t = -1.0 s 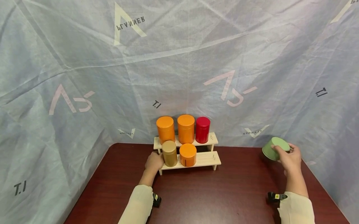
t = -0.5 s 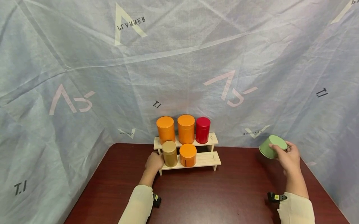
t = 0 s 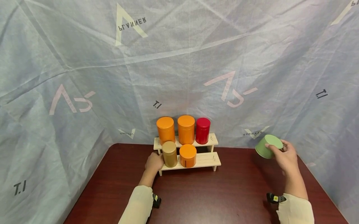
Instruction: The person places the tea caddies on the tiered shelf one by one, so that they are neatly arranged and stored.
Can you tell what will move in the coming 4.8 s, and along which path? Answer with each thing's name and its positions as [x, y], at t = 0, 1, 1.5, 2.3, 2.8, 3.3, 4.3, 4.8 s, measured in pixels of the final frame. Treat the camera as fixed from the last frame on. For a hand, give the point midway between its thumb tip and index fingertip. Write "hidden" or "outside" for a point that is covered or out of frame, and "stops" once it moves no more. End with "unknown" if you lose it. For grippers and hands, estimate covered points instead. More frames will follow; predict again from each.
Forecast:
light green tea caddy: [269, 146] [262, 144] [259, 144] [256, 144] [252, 144] [242, 145] [226, 148] [220, 149]
right hand: [274, 142] [269, 140] [266, 139] [263, 140] [258, 139] [249, 140] [230, 143] [224, 147]

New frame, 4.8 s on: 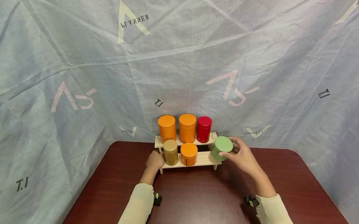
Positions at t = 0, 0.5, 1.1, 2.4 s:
light green tea caddy: [222, 148] [215, 151] [209, 152] hidden
right hand: [225, 146] [218, 149] [213, 151] unknown

